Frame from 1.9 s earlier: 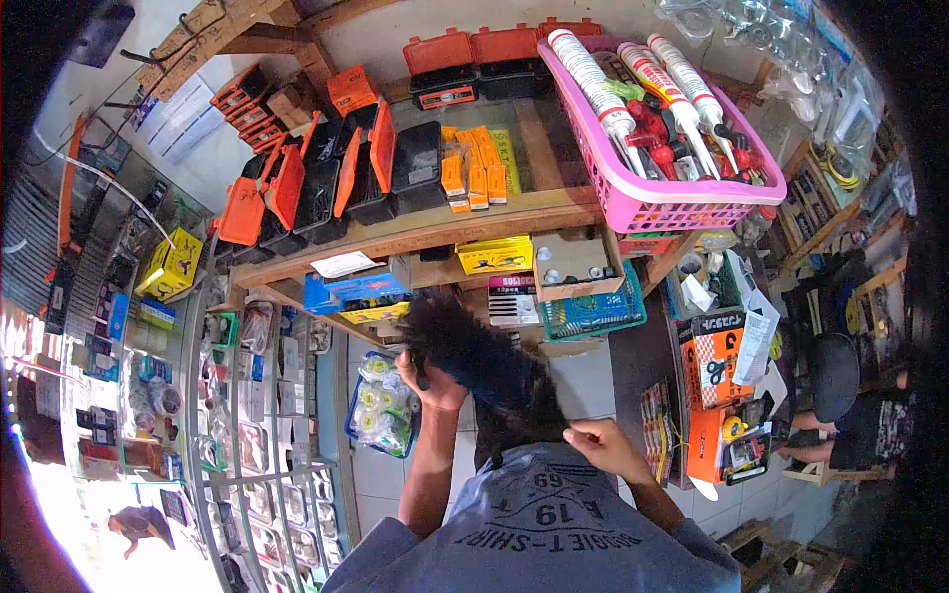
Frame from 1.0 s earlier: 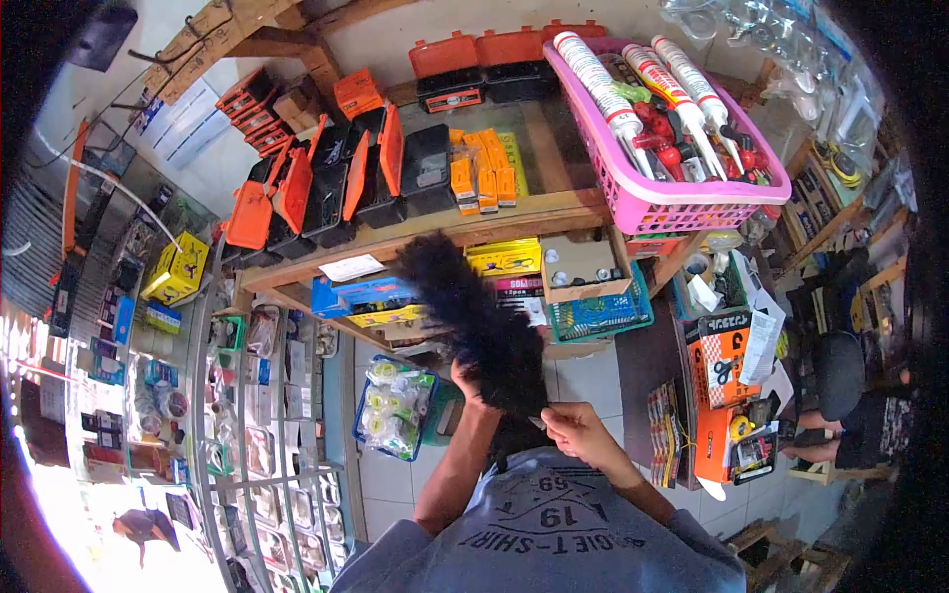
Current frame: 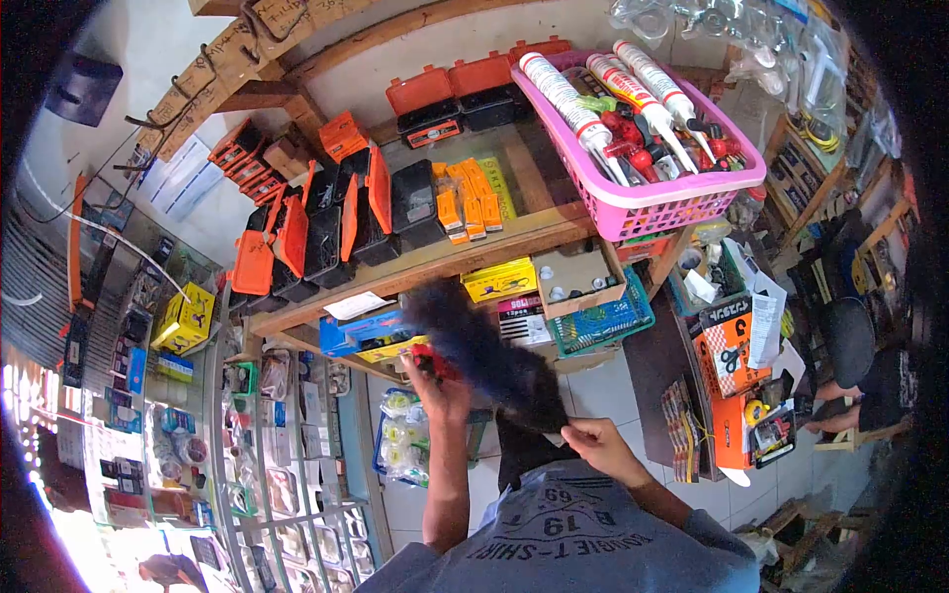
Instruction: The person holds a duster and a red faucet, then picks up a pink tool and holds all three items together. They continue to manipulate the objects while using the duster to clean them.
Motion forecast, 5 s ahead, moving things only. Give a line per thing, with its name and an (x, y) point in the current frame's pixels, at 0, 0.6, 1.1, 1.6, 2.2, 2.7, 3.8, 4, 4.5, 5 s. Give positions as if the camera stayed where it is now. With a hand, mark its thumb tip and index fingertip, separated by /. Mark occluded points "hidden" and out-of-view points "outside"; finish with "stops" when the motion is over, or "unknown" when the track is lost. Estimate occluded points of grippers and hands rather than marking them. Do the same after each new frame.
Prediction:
black feather duster with pink handle: (489, 359) (493, 346) (502, 342) (509, 355) (552, 274) (535, 190) (539, 208) stops
red plastic faucet: (432, 360) (442, 368) (457, 361) (457, 361) (457, 362) (500, 401) (575, 378) (617, 357) (652, 310) (569, 265)
open brown cardboard box: (578, 279) (578, 279) (578, 279) (578, 279) (578, 279) (578, 279) (578, 279) (583, 281) (583, 290) (587, 307)
left hand: (404, 357)/(423, 335) (426, 356)/(440, 342) (434, 353)/(449, 345) (507, 363)/(520, 350) (438, 348)/(459, 346) (482, 385)/(500, 385) (572, 371)/(571, 370) (570, 315)/(567, 314) (566, 328)/(558, 320) (584, 361)/(575, 357)
right hand: (563, 434)/(572, 442) (564, 423)/(565, 424) (573, 415)/(577, 420) (591, 404)/(595, 405) (610, 383)/(620, 401) (571, 260)/(568, 240) (588, 388)/(579, 400) (619, 373)/(606, 377) (651, 327)/(639, 325) (570, 260)/(566, 273)

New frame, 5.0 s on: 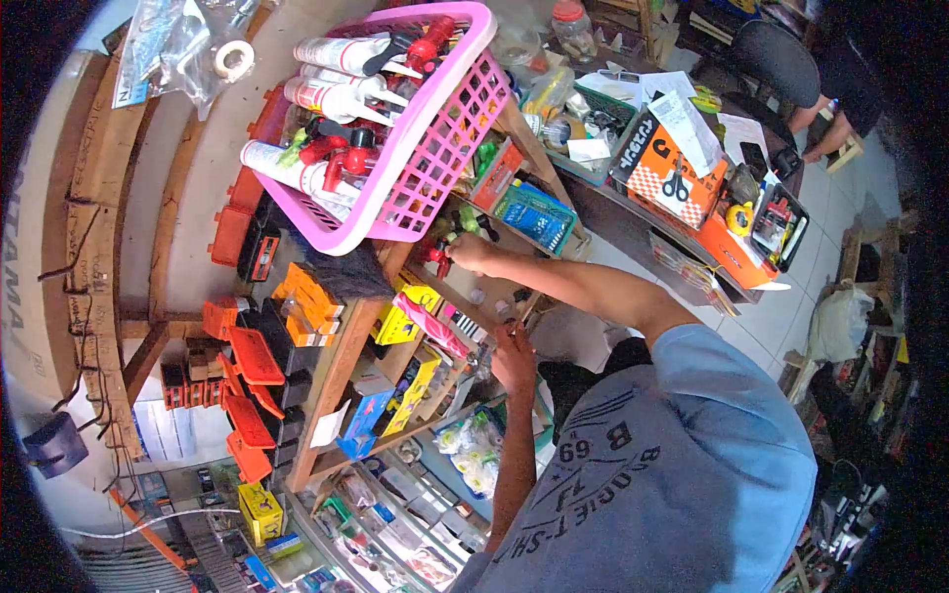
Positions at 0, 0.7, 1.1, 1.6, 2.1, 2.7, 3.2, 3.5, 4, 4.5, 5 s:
black feather duster with pink handle: (353, 274) (353, 274) (353, 274) (353, 274) (353, 274) (353, 274) (353, 274) (353, 274) (432, 315) (541, 387) (531, 387)
green plastic faucet: (295, 145) (295, 145) (295, 145) (295, 145) (274, 145) (460, 399) (470, 406) (468, 422) (462, 421) (467, 405) (472, 390)
open brown cardboard box: (482, 282) (488, 265) (468, 254) (465, 254) (467, 245) stops
left hand: (522, 326)/(514, 326) (508, 318)/(502, 325) (461, 287)/(454, 297) (471, 305)/(458, 300) (502, 370)/(495, 366) (419, 447)/(436, 373) (424, 420)/(440, 390) (422, 436)/(434, 408) (429, 438)/(429, 409) (442, 374)/(459, 346) (426, 381)/(444, 349)
right hand: (445, 246)/(452, 258) (521, 251)/(514, 249) (587, 242)/(576, 235) (375, 105)/(374, 102) (264, 140)/(264, 124) (446, 370)/(445, 361) (466, 393)/(460, 364) (404, 305)/(398, 314) (537, 351)/(539, 350) (634, 398)/(619, 383) (634, 376)/(615, 367)

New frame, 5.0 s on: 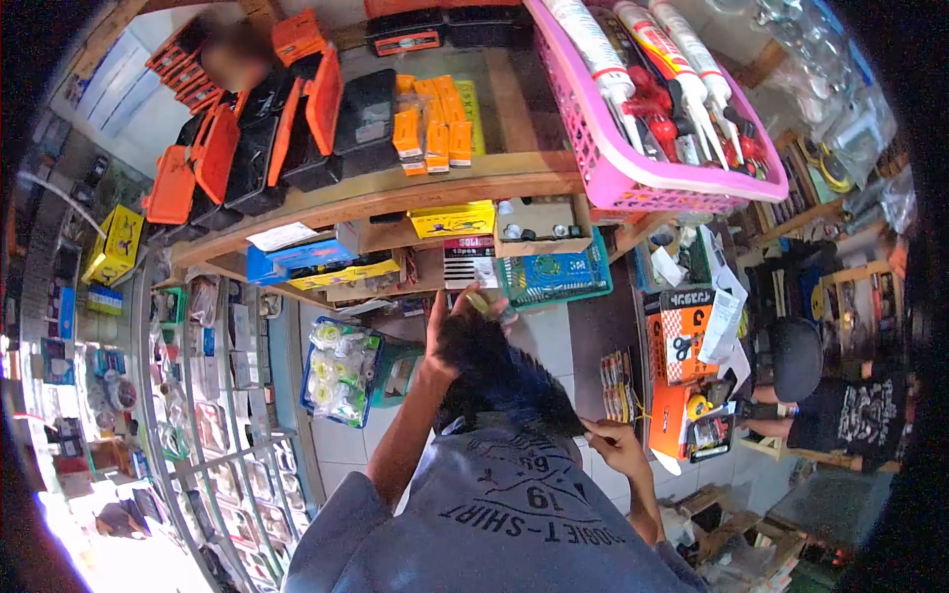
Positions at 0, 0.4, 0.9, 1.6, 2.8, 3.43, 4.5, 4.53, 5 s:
black feather duster with pink handle: (507, 378) (530, 345) (530, 353) (530, 349) (543, 348) (522, 360) (482, 358) (476, 367) (484, 352)
green plastic faucet: (455, 334) (465, 327) (463, 332) hidden (462, 311) (443, 310) hidden hidden (424, 346)
left hand: (441, 294)/(486, 286) (433, 290)/(474, 280) (435, 285)/(485, 280) (450, 283)/(507, 284) (424, 281)/(472, 272) (409, 286)/(454, 272) (416, 306)/(441, 289) (413, 305)/(437, 287) (407, 298)/(430, 294)
right hand: (585, 438)/(579, 420) (588, 425)/(583, 405) (598, 425)/(593, 406) (599, 425)/(597, 403) (601, 434)/(597, 410) (591, 438)/(586, 416) (565, 432)/(558, 411) (562, 433)/(555, 412) (571, 426)/(566, 402)

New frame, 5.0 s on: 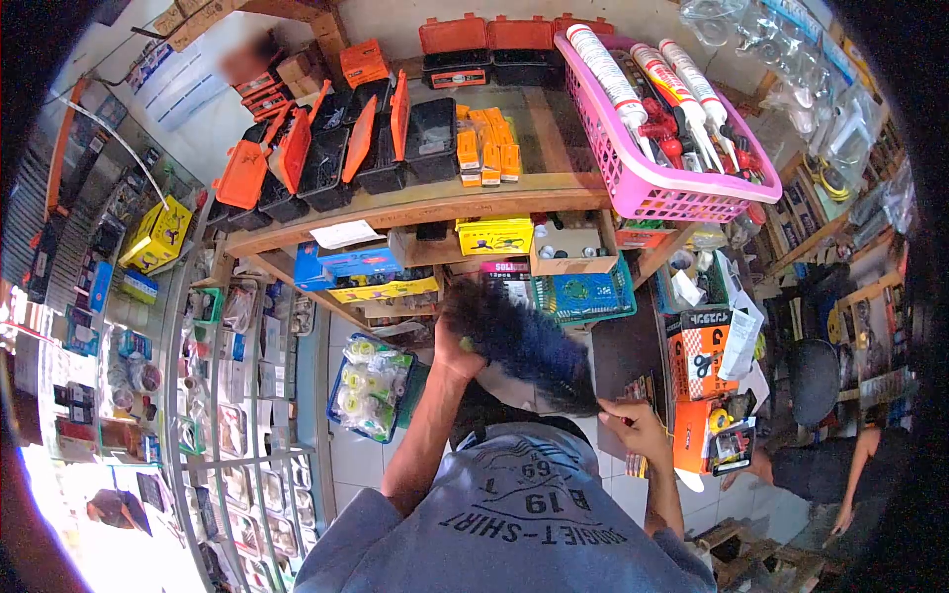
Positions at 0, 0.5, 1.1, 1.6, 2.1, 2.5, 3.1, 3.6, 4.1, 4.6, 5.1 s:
black feather duster with pink handle: (525, 344) (530, 357) (537, 361) (521, 345) (519, 356) (523, 341) (538, 340) (538, 335) (523, 355) (540, 335) (533, 333)
green plastic faucet: (467, 344) hidden hidden hidden hidden hidden hidden (492, 332) hidden hidden hidden
left hand: (458, 293)/(479, 290) (470, 303)/(491, 302) (477, 304)/(501, 297) (471, 308)/(486, 293) (524, 324)/(531, 303) (508, 299)/(546, 292) (473, 285)/(497, 263) (468, 288)/(495, 270) (468, 279)/(494, 257) (493, 281)/(517, 262) (463, 277)/(494, 258)

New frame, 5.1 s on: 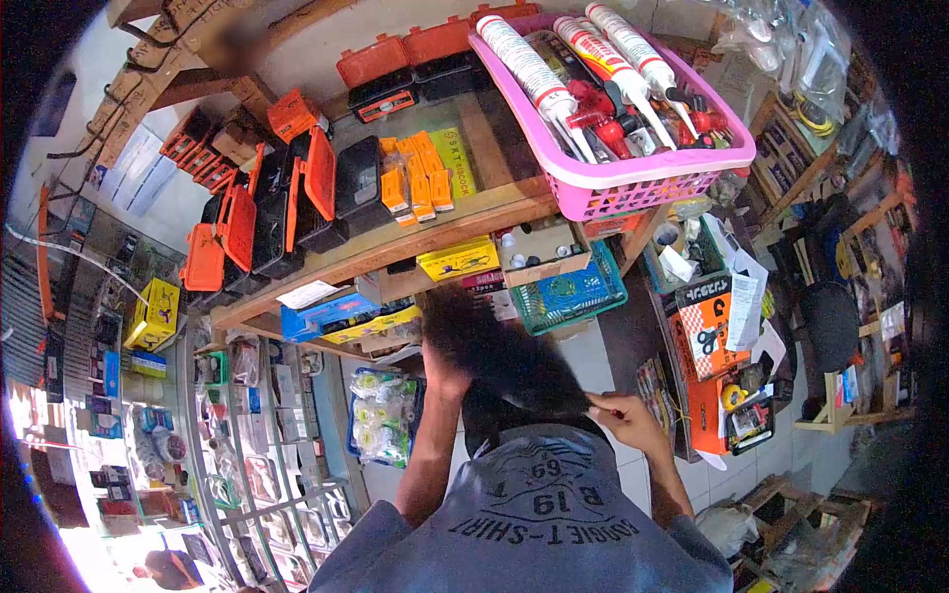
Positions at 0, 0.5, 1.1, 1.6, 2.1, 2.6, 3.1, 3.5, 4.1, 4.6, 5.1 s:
black feather duster with pink handle: (506, 357) (520, 346) (512, 350) (516, 349) (551, 353) (582, 367) (544, 384) (554, 365) (542, 374) (538, 373) (578, 295)
green plastic faucet: hidden (459, 348) hidden hidden hidden hidden hidden hidden hidden (501, 333) (478, 305)
left hand: (427, 313)/(453, 288) (456, 322)/(472, 302) (458, 327)/(452, 315) (464, 328)/(470, 315) (515, 341)/(513, 325) (516, 346)/(506, 320) (480, 349)/(464, 329) (471, 320)/(489, 310) (513, 314)/(514, 299) (509, 336)/(516, 314) (450, 298)/(478, 292)
right hand: (590, 416)/(582, 398) (600, 409)/(592, 389) (584, 419)/(578, 400) (585, 419)/(579, 400) (606, 432)/(600, 413) (624, 453)/(617, 456) (607, 447)/(600, 451) (610, 440)/(611, 451) (625, 436)/(622, 418) (616, 428)/(616, 409) (615, 414)/(613, 401)

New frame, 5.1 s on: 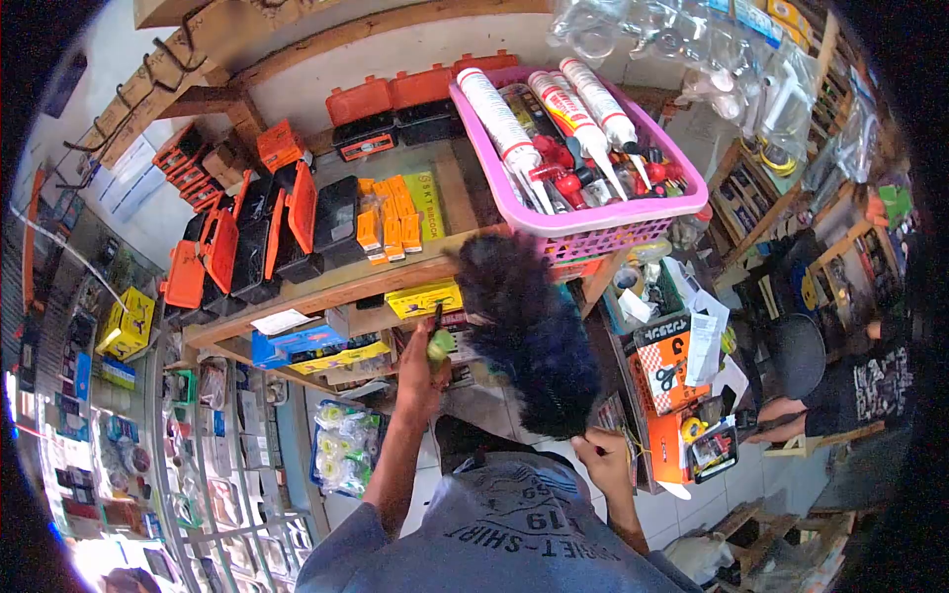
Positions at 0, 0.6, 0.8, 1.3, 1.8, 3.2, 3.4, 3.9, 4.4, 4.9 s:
black feather duster with pink handle: (534, 334) (477, 382) (489, 376) (523, 345) (491, 351) (452, 205) stops
green plastic faucet: (440, 341) (412, 369) (462, 388) (447, 345) hidden (399, 377) (411, 374) (486, 360) (533, 368) (553, 363)
left hand: (415, 333)/(441, 329) (417, 357)/(442, 361) (438, 369)/(457, 381) (427, 326)/(463, 328) (422, 318)/(455, 308) (378, 368)/(389, 367) (396, 361)/(406, 358) (491, 373)/(485, 331) (478, 325)/(478, 303) (477, 346)/(476, 337)
right hand: (569, 444)/(567, 431) (562, 425)/(558, 421) (570, 415)/(572, 414) (580, 429)/(578, 437) (551, 433)/(556, 446) (476, 282)/(489, 254) (504, 339)/(513, 319) (498, 358)/(500, 345) (550, 379)/(544, 370) (573, 377)/(568, 368)

